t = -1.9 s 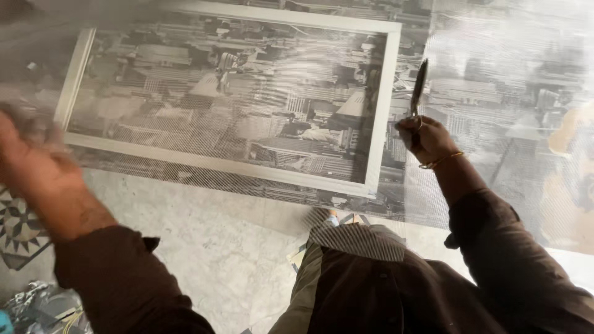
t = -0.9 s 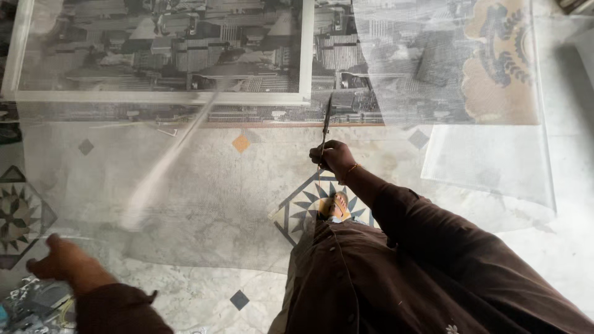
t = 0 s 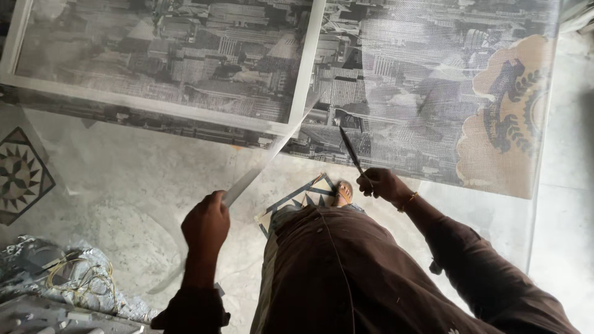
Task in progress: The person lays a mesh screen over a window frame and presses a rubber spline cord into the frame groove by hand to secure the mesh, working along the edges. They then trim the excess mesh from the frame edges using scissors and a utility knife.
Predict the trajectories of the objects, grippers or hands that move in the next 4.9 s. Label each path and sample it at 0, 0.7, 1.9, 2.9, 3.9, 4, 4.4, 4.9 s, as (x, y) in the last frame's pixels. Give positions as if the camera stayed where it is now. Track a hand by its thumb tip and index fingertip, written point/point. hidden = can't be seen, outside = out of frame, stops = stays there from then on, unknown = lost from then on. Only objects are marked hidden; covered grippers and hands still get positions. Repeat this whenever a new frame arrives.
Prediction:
metal scissors with brass handles: (353, 156) (373, 69) (386, 45) (388, 44) (391, 23) (391, 23) (389, 22) (392, 18)
translucent mesh screen sheet: (204, 116) (230, 45) (245, 45) (248, 40) (244, 36) (244, 34) (244, 34) (243, 26)
left hand: (222, 206)/(223, 196) (215, 198)/(218, 186) (341, 101)/(334, 100) (344, 99)/(338, 99) (336, 98)/(330, 97) (336, 98)/(330, 97) (334, 100)/(328, 100) (327, 93)/(320, 93)
right hand: (358, 178)/(358, 184) (373, 82)/(367, 101) (383, 56)/(376, 75) (377, 61)/(375, 77) (388, 26)/(381, 51) (386, 27)/(380, 51) (380, 29)/(376, 49) (388, 23)/(380, 45)

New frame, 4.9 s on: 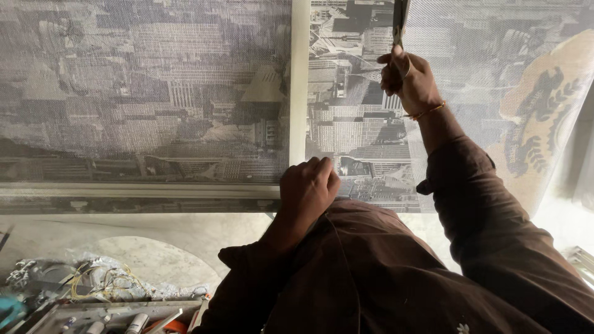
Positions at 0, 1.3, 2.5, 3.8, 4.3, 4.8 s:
metal scissors with brass handles: (399, 32) (405, 13) outside outside hidden hidden
left hand: (332, 170)/(325, 173) (325, 181)/(317, 184) (318, 194)/(309, 200) (310, 204)/(303, 209) (312, 209)/(304, 214) (315, 210)/(308, 212)
right hand: (395, 48)/(381, 64) (397, 21)/(386, 35) outside outside outside outside

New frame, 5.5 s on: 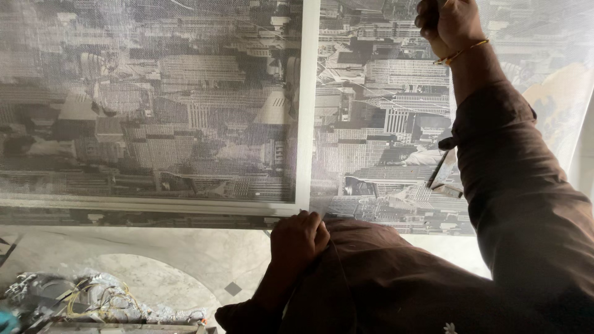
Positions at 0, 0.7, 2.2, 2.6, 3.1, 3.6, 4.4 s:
metal scissors with brass handles: hidden (445, 2) (366, 111) stops
translucent mesh screen sheet: (209, 104) (204, 103) (182, 138) (182, 138) (182, 138) (189, 158) (121, 174)
left hand: (322, 223)/(314, 226) (319, 219)/(313, 221) (248, 288)/(243, 299) (255, 288)/(249, 280) (124, 331)/(103, 317) (232, 233)/(233, 230) (158, 265)/(162, 247)
right hand: outside outside (343, 88)/(347, 65) (338, 54)/(344, 32) (308, 74)/(321, 50) (328, 121)/(335, 100) (332, 216)/(337, 196)

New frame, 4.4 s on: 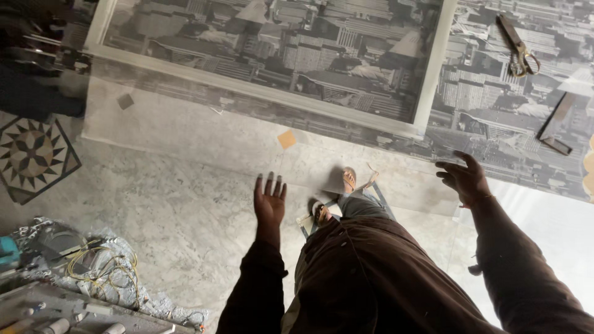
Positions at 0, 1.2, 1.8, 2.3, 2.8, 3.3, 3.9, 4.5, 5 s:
translucent mesh screen sheet: (269, 79) (262, 17) (276, 35) (283, 37) (280, 42) (276, 44) (276, 42) (279, 39) (274, 35)
left hand: (258, 179)/(262, 168) (189, 75)/(199, 91) (369, 116)/(376, 99) (372, 112)/(372, 111) (373, 115)/(370, 116) (370, 115)/(369, 117) (363, 113)/(362, 113) (347, 114)/(343, 108) (328, 111)/(326, 103)
right hand: (446, 164)/(451, 149) (386, 79)/(400, 68) (387, 66)/(399, 60) (388, 114)/(389, 106) (391, 118)/(387, 114) (386, 113)/(388, 112) (389, 110)/(386, 111) stops

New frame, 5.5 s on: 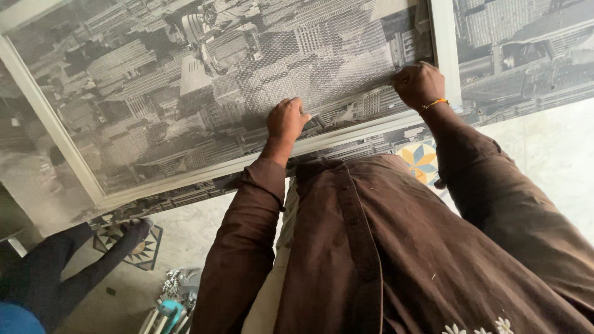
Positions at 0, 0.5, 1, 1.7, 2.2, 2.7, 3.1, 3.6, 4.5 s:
translucent mesh screen sheet: (213, 88) (205, 86) (202, 87) (200, 92) (195, 92) (203, 85) (231, 79) (259, 77) (255, 87)
left hand: (308, 119)/(299, 112) (292, 122)/(288, 118) (277, 133)/(270, 126) (252, 142)/(243, 136) (235, 150)/(228, 142) (221, 156)/(217, 153) (272, 138)/(267, 136) (333, 117)/(331, 118) (319, 127)/(310, 115)
right hand: (395, 73)/(393, 75) (392, 76)/(398, 76) (400, 74)/(400, 72) (391, 75)/(398, 73) (393, 71)/(396, 75) (392, 72)/(398, 76) (536, 35)/(546, 31) unknown

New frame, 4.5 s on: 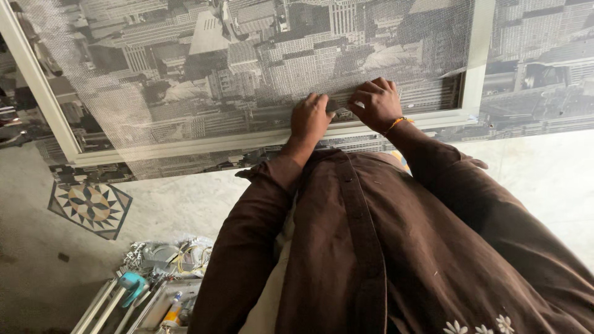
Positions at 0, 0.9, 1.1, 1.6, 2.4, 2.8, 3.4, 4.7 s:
translucent mesh screen sheet: (274, 60) (267, 54) (278, 51) (280, 51) (281, 47) (282, 47) (286, 47) (276, 52)
left hand: (331, 115)/(325, 102) (316, 108)/(311, 103) (337, 93)/(336, 89) (348, 89)/(341, 88) (327, 95)/(316, 88) (310, 103)/(302, 94) (291, 111)/(284, 100) (239, 111)/(239, 109)
right hand: (347, 106)/(353, 101) (369, 75)/(378, 73) (397, 53)/(406, 53) (351, 82)/(355, 75) (346, 77)/(353, 72) (344, 76)/(354, 72) (349, 74)/(355, 71) (341, 67)/(348, 67)

